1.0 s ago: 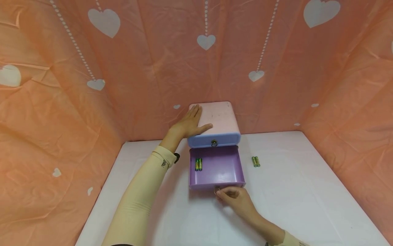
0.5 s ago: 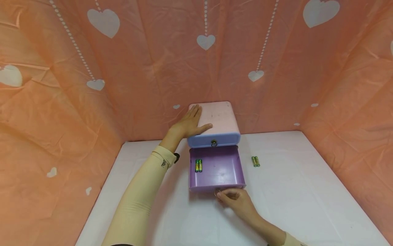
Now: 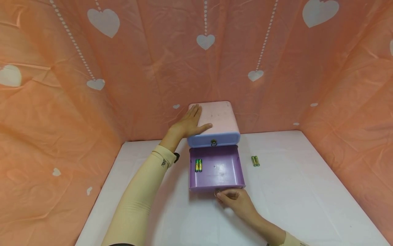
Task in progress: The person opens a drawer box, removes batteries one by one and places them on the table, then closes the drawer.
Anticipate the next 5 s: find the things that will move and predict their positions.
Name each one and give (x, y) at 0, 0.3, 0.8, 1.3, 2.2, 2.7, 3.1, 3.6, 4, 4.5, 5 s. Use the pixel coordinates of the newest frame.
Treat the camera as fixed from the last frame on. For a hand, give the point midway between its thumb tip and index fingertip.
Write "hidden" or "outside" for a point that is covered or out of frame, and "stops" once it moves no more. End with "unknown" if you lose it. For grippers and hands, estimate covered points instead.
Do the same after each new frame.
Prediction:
right hand: (215, 197) (214, 198) (215, 198) (215, 200) (210, 194) (205, 176) (202, 169) (199, 165) stops

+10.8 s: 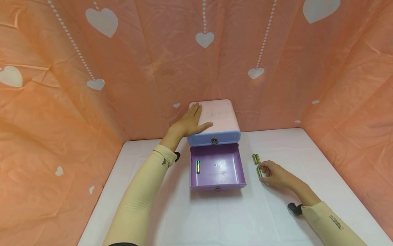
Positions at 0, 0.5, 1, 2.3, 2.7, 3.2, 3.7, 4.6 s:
right hand: (257, 176) (257, 176) (257, 175) (244, 164) (234, 165) (219, 167) (209, 167) (199, 167)

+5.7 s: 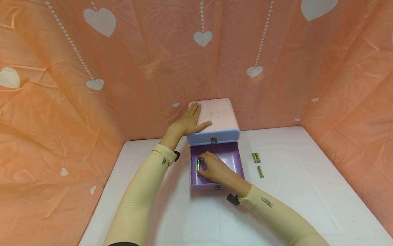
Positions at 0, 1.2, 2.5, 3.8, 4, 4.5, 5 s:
green and gold battery: (198, 166) (200, 166) (215, 162) (239, 162) (244, 162) (254, 163) (263, 166)
right hand: (196, 166) (197, 167) (212, 164) (237, 164) (242, 164) (252, 165) (261, 167)

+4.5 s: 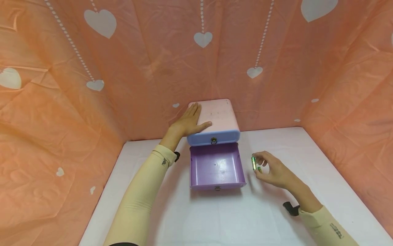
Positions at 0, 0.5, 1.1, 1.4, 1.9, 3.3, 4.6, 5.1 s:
green and gold battery: (254, 163) (263, 167) (265, 171) stops
right hand: (252, 165) (261, 168) (263, 173) (262, 173) (262, 174) (260, 171) (241, 175) (231, 186)

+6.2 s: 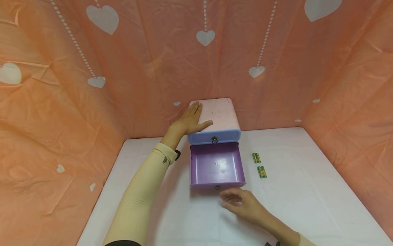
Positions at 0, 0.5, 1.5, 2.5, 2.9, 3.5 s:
right hand: (218, 201) (219, 198) (219, 197) (216, 193) (217, 193) (216, 187)

